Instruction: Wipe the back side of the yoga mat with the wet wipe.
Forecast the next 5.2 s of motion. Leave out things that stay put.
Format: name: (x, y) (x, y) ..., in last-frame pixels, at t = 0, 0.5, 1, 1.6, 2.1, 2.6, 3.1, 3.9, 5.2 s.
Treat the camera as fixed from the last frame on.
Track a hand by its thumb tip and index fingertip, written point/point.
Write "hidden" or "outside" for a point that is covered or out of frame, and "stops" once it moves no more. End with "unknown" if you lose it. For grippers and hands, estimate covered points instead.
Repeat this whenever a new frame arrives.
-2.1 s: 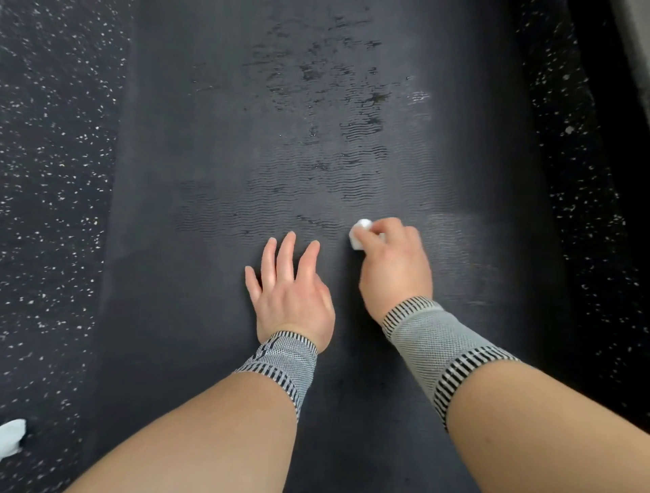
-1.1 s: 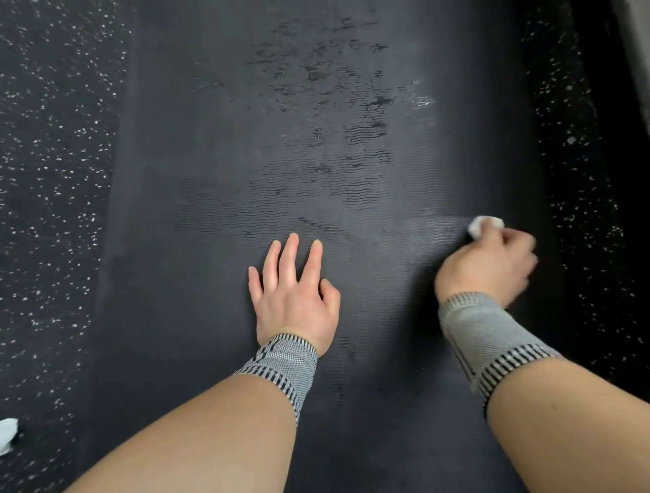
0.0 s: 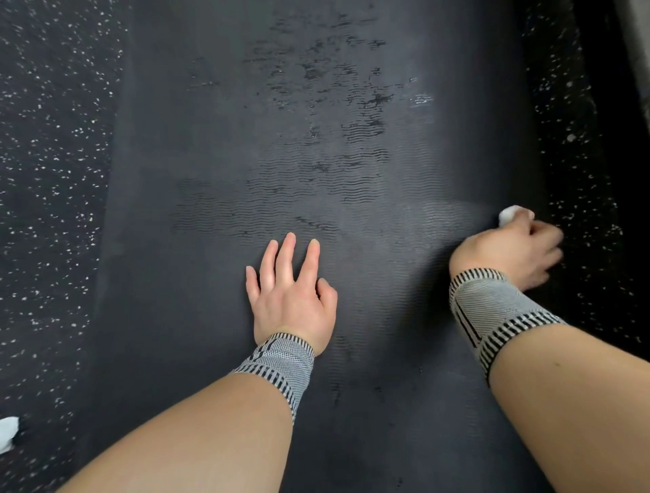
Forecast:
white folded wet wipe: (514, 215) (458, 210) (347, 228) (351, 218) (290, 219) (221, 227) (223, 226) (222, 224) (199, 199)
left hand: (317, 279)/(309, 243) (318, 281)/(310, 242) (318, 280)/(309, 243) (361, 228)/(356, 207) (287, 230)/(287, 223) (221, 250)/(216, 221) (223, 250)/(217, 221) (221, 252)/(218, 226) (182, 225)/(194, 199)
right hand: (502, 235)/(512, 216) (458, 229)/(458, 207) (369, 239)/(369, 210) (364, 255)/(381, 227) (365, 256)/(380, 229) (364, 257)/(378, 231) (276, 249)/(280, 208) (273, 254)/(282, 220) (270, 251)/(285, 220)

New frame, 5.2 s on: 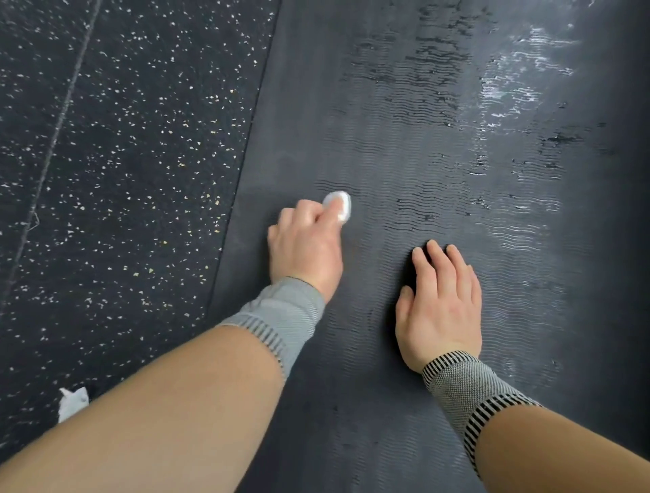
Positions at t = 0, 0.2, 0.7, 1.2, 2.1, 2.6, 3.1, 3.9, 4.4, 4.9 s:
white folded wet wipe: (338, 206) (271, 185) (290, 188) (381, 216) (412, 255) (407, 219) (410, 211) (500, 251) (526, 258) (526, 258)
left hand: (314, 231)/(331, 204) (269, 203)/(266, 175) (280, 213)/(289, 181) (359, 238)/(380, 210) (408, 268)/(396, 238) (398, 272)/(391, 232) (394, 276)/(388, 236) (397, 276)/(398, 237) (391, 277)/(397, 240) (477, 277)/(478, 238)
right hand: (410, 283)/(426, 249) (410, 283)/(425, 249) (409, 282)/(425, 249) (410, 284)/(425, 250) (415, 279)/(414, 262) (419, 226)/(407, 226) (418, 222)/(410, 214) (501, 263)/(495, 247) (527, 275)/(532, 250) (529, 280)/(531, 256)

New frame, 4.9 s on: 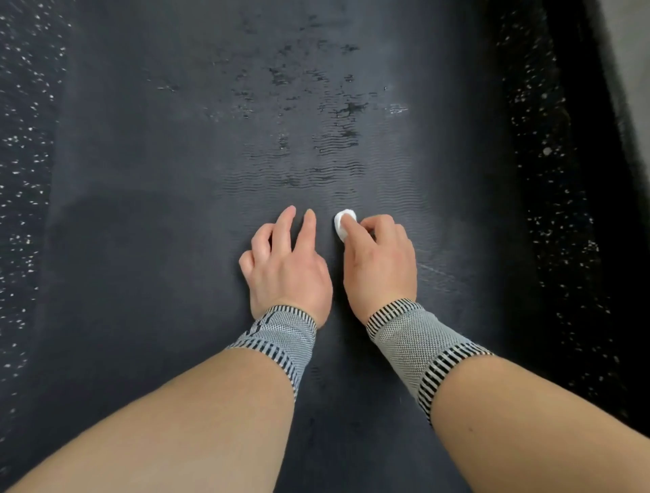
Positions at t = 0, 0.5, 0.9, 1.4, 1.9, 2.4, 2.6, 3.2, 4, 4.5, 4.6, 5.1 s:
white folded wet wipe: (344, 224) (463, 198) (445, 232) (470, 239) (504, 204) (477, 187) (343, 185) (354, 181) (437, 170) (330, 185) stops
left hand: (307, 253)/(302, 216) (307, 252)/(303, 218) (305, 251)/(302, 216) (305, 252)/(301, 216) (304, 254)/(301, 218) (306, 253)/(302, 217) (308, 252)/(302, 218) (307, 254)/(302, 218) (307, 256)/(303, 218) (309, 251)/(303, 218) (310, 252)/(307, 219) (290, 151)/(300, 151)
right hand: (352, 244)/(348, 221) (461, 209)/(464, 190) (450, 250)/(454, 232) (471, 256)/(476, 238) (503, 215)/(509, 200) (479, 197)/(483, 184) (357, 198)/(350, 188) (365, 192)/(358, 181) (437, 178)/(442, 171) (365, 189)/(360, 175) (354, 197)/(359, 173) (338, 191)/(351, 176)

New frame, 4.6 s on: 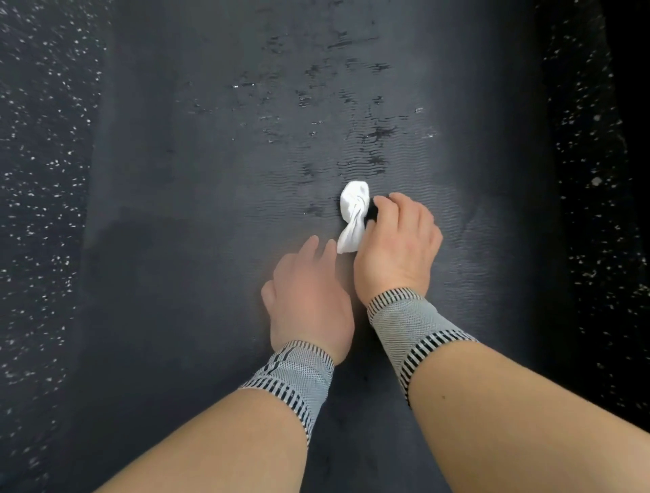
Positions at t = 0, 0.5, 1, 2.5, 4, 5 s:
white folded wet wipe: (353, 215) (353, 215) (318, 191) (216, 203) (184, 202) (190, 210)
left hand: (332, 283)/(329, 248) (314, 182)/(324, 182) (309, 201)/(309, 201) (219, 223)/(218, 201) (179, 239)/(184, 203) (184, 243)/(189, 208)
right hand: (378, 228)/(384, 202) (362, 222)/(376, 205) (364, 221)/(378, 204) (368, 224)/(378, 205) (288, 234)/(315, 203) (287, 233)/(306, 201)

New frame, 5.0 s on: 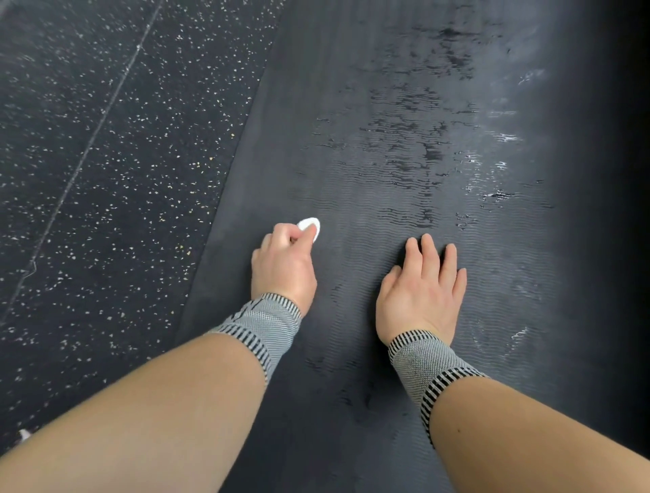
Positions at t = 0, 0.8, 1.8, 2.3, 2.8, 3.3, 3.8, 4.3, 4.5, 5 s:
white folded wet wipe: (310, 229) (253, 209) (356, 207) (358, 219) (361, 213) (356, 208) (415, 215) (445, 223) (405, 223) (441, 244)
left hand: (295, 257)/(305, 227) (246, 229)/(246, 212) (344, 238)/(359, 208) (350, 229)/(349, 213) (361, 250)/(358, 217) (367, 252)/(356, 213) (367, 251)/(368, 229) stops
right hand: (399, 269)/(417, 243) (399, 268)/(418, 243) (400, 270)/(417, 243) (400, 269)/(418, 243) (386, 243)/(393, 213) (364, 213)/(358, 215) (415, 219)/(418, 228) (448, 238)/(450, 225) (422, 242)/(414, 225) (453, 263)/(453, 246)

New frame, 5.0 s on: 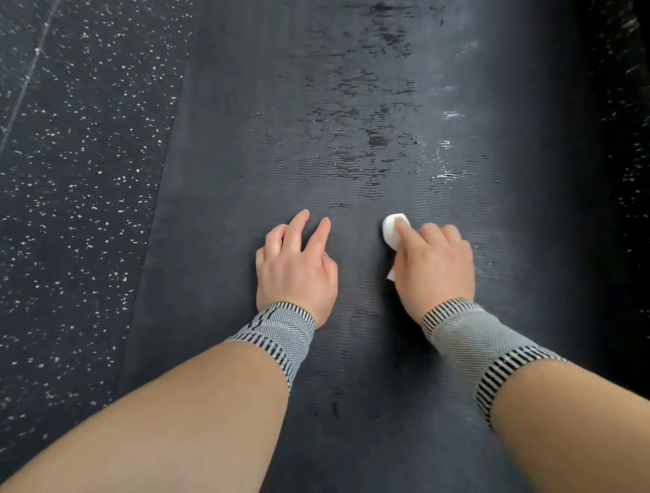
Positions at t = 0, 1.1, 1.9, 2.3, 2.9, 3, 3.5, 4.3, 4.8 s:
white folded wet wipe: (394, 234) (551, 247) (444, 237) (482, 214) (434, 204) (476, 202) (525, 204) (506, 191) (566, 202)
left hand: (319, 255)/(320, 226) (390, 244)/(379, 212) (388, 245)/(378, 212) (387, 247)/(379, 213) (386, 249)/(377, 215) (387, 248)/(379, 214) (395, 244)/(378, 214) (388, 247)/(379, 213) (390, 246)/(380, 213)
right hand: (407, 253)/(407, 234) (555, 265)/(568, 242) (462, 264)/(456, 239) (494, 235)/(486, 214) (448, 225)/(440, 206) (475, 233)/(486, 201) (527, 219)/(534, 195) (513, 209)/(513, 190) (554, 220)/(572, 202)

